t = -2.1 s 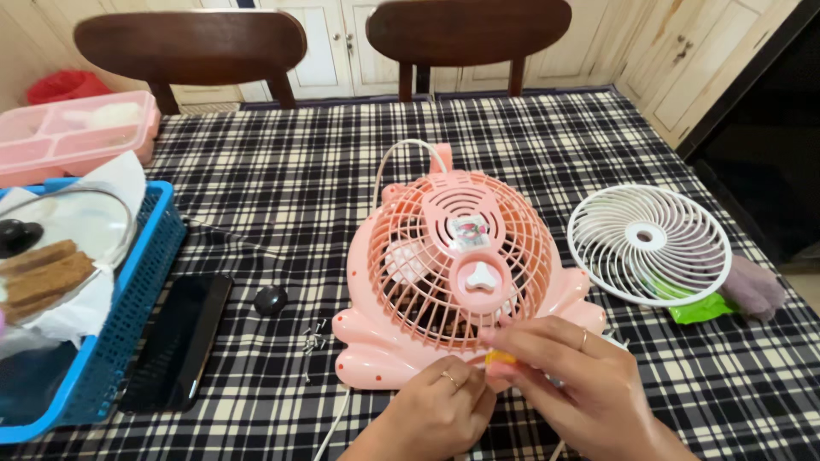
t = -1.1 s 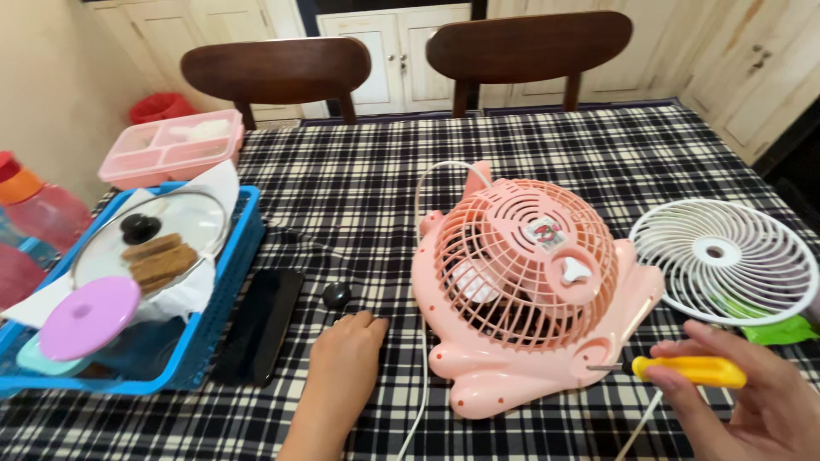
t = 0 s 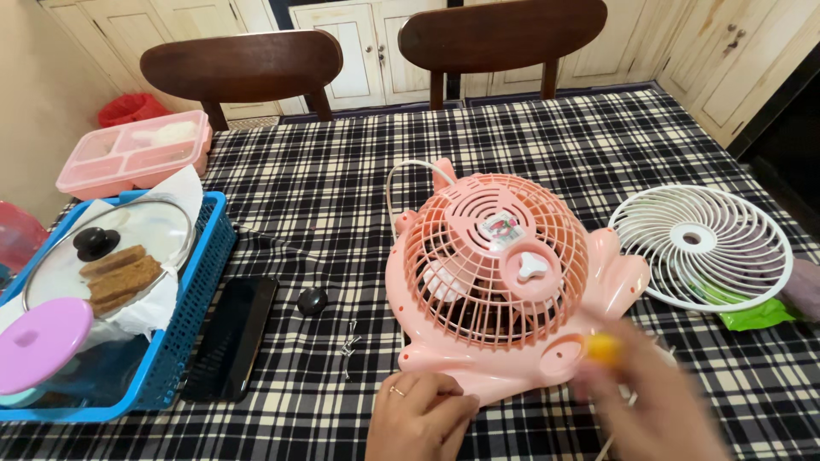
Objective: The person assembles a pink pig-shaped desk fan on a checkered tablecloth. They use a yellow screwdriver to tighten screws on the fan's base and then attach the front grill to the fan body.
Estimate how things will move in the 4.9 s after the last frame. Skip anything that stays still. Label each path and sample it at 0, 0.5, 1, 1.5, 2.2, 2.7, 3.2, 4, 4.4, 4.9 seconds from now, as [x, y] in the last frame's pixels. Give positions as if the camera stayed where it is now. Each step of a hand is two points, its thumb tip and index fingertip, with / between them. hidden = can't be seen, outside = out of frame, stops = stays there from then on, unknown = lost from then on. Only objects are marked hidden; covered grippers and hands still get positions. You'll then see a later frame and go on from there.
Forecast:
yellow-handled screwdriver: [600, 348] [505, 394] stops
left hand: [469, 417]/[470, 405] [353, 325]/[357, 313] [395, 303]/[392, 276] [399, 307]/[399, 288] [397, 353]/[398, 314] [395, 368]/[399, 317] [360, 344]/[357, 345] [417, 419]/[420, 403] [409, 405]/[407, 380] [349, 355]/[344, 349]
right hand: [581, 369]/[579, 321] [494, 409]/[465, 354] stops

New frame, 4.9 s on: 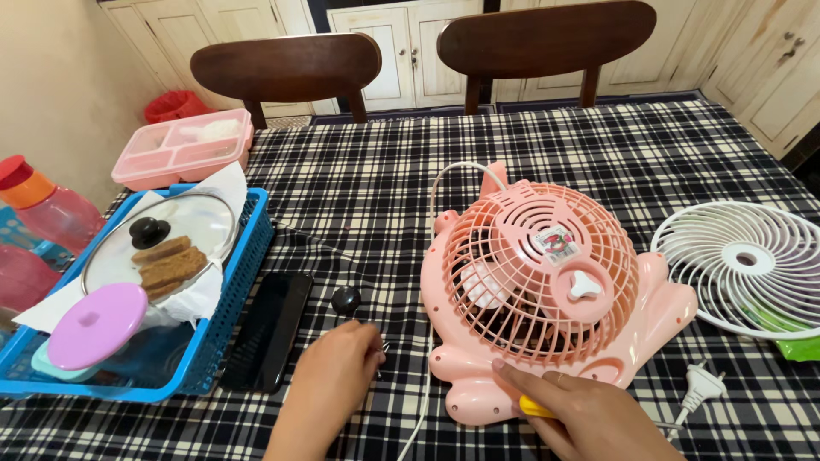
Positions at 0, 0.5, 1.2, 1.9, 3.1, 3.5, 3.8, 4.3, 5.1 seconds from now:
pink pig-shaped desk fan: [542, 289] [542, 291] [539, 290] [538, 289] [531, 284] [528, 281] [529, 282] [531, 280] [525, 276]
yellow-handled screwdriver: [533, 407] [533, 408] [535, 406] [537, 402] [541, 406] [548, 408] [547, 406] [548, 406] outside
left hand: [380, 355]/[375, 349] [378, 347]/[378, 352] [375, 322]/[369, 323] [432, 246]/[431, 243] [424, 235]/[427, 214] [449, 208]/[451, 203] [451, 209]/[454, 211] [456, 211]/[459, 214] [442, 248]/[435, 241]
right hand: [528, 422]/[496, 361] [528, 421]/[498, 362] [528, 419]/[496, 360] [532, 416]/[495, 357] [535, 417]/[504, 363] [545, 421]/[512, 366] [546, 420]/[512, 364] [546, 421]/[514, 364] outside

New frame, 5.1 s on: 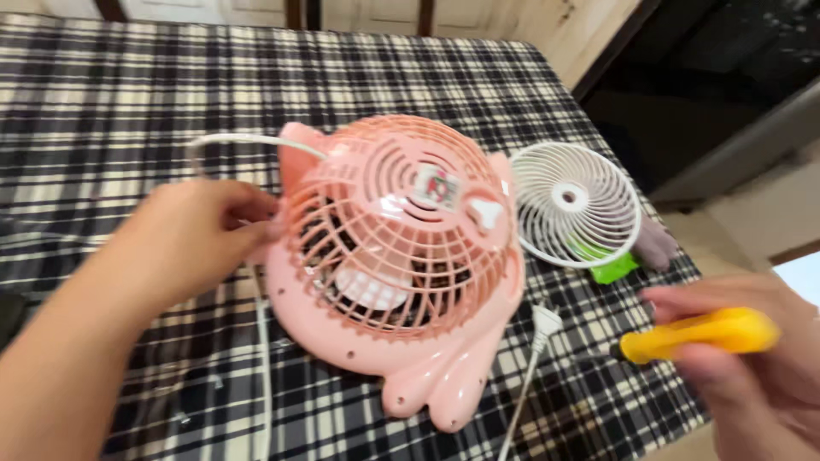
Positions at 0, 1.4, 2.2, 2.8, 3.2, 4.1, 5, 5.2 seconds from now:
pink pig-shaped desk fan: [395, 251] [415, 249] [422, 256] [418, 256] [413, 247] [387, 250] [395, 251] [394, 253]
yellow-handled screwdriver: [685, 337] [583, 350] [558, 376] [555, 369] [546, 362] [558, 360] [545, 370] [541, 379]
left hand: [286, 226]/[274, 215] [494, 393]/[503, 365] [534, 430]/[530, 371] [532, 405]/[547, 373] [495, 390]/[488, 366] [430, 449]/[416, 425] [419, 431]/[413, 423] [419, 430]/[412, 423]
right hand: [697, 346]/[691, 315] [584, 350]/[602, 279] [590, 382]/[564, 331] [582, 382]/[570, 330] [567, 374]/[555, 331] [578, 377]/[577, 307] [551, 373]/[555, 326] [574, 385]/[554, 346]

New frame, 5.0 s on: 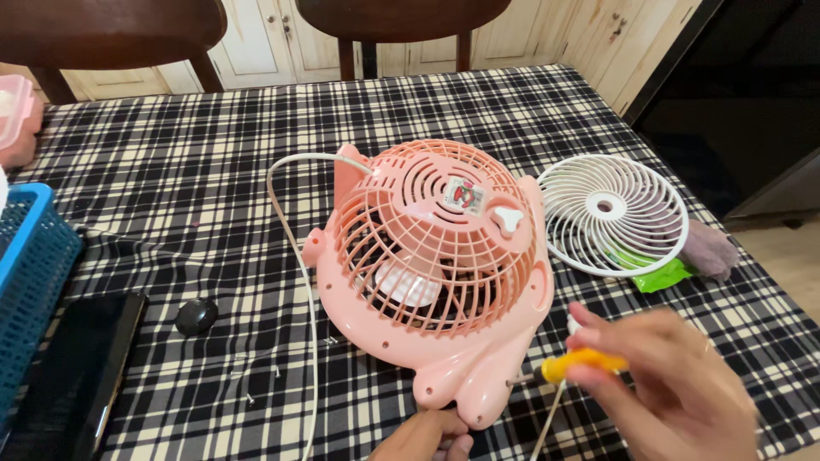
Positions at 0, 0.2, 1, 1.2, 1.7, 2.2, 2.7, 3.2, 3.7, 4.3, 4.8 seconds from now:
pink pig-shaped desk fan: [432, 264] [431, 265] [434, 264] [434, 266] [434, 262] [443, 262] [411, 267] [442, 264] [439, 268] [434, 273] [437, 256]
yellow-handled screwdriver: [573, 366] [567, 372] [589, 372] [587, 370] [585, 363] [582, 410] [555, 419] [592, 433] [598, 434] [571, 431] [568, 392]
left hand: [463, 437]/[457, 428] [463, 436]/[455, 428] [469, 432]/[459, 433] [470, 430]/[461, 433] [470, 437]/[462, 426] [507, 448]/[507, 420] outside/[525, 432] outside/[557, 406] [554, 447]/[572, 398] [470, 431]/[470, 399] [504, 428]/[500, 401]
right hand: [580, 369]/[580, 322] [601, 378]/[577, 340] [599, 374]/[609, 319] [595, 374]/[612, 316] [603, 376]/[616, 318] [584, 434]/[583, 375] [561, 435]/[560, 378] outside/[594, 400] [595, 452]/[605, 392] [585, 449]/[578, 382] [595, 423]/[564, 359]

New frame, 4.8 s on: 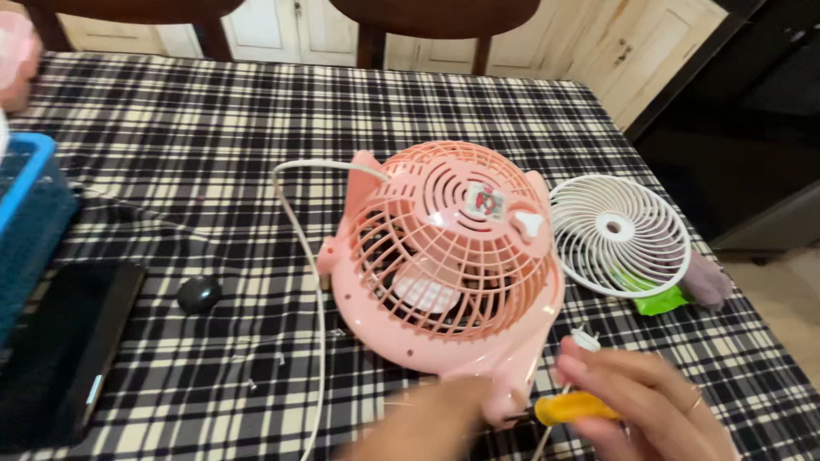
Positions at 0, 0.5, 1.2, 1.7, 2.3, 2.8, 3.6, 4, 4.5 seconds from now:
yellow-handled screwdriver: [568, 408] [565, 443] [573, 435] [560, 433] [561, 430] [564, 435] [558, 418] [580, 399] [576, 383]
left hand: [498, 439]/[496, 413] [542, 447]/[542, 411] [549, 446]/[538, 413] [548, 423]/[528, 406] [546, 445]/[540, 409] [548, 447]/[536, 410] [420, 405]/[433, 381] [483, 443]/[479, 399] [502, 447]/[495, 389]
right hand: [589, 440]/[567, 376] [570, 456]/[552, 409] [588, 460]/[569, 387] [579, 447]/[560, 400] [601, 454]/[580, 423] outside/[568, 413] [568, 446]/[569, 391] [577, 415]/[598, 360] [559, 387]/[587, 330]

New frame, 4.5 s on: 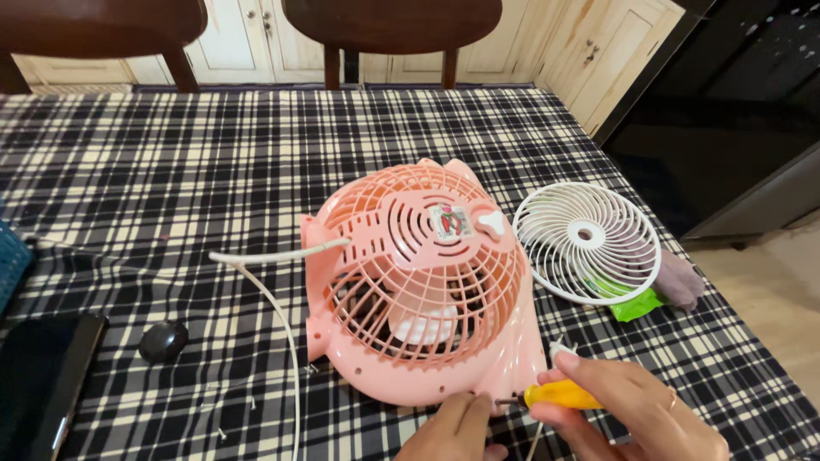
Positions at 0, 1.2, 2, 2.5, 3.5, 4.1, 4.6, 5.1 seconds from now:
yellow-handled screwdriver: [557, 396] [553, 390] [560, 399] [552, 388] [553, 387] [601, 388] [528, 365] [530, 360]
left hand: [495, 460]/[485, 401] [538, 417]/[549, 377] [544, 422]/[535, 384] [529, 415]/[526, 385] [531, 411]/[529, 383] [430, 431]/[439, 378] [447, 411]/[451, 377] [519, 396]/[498, 351]
right hand: [542, 401]/[565, 341] [571, 408]/[553, 365] [550, 417]/[554, 362] [568, 411]/[559, 351] [560, 405]/[564, 360] [612, 401]/[636, 347] [528, 374]/[547, 325] [554, 371]/[542, 323]

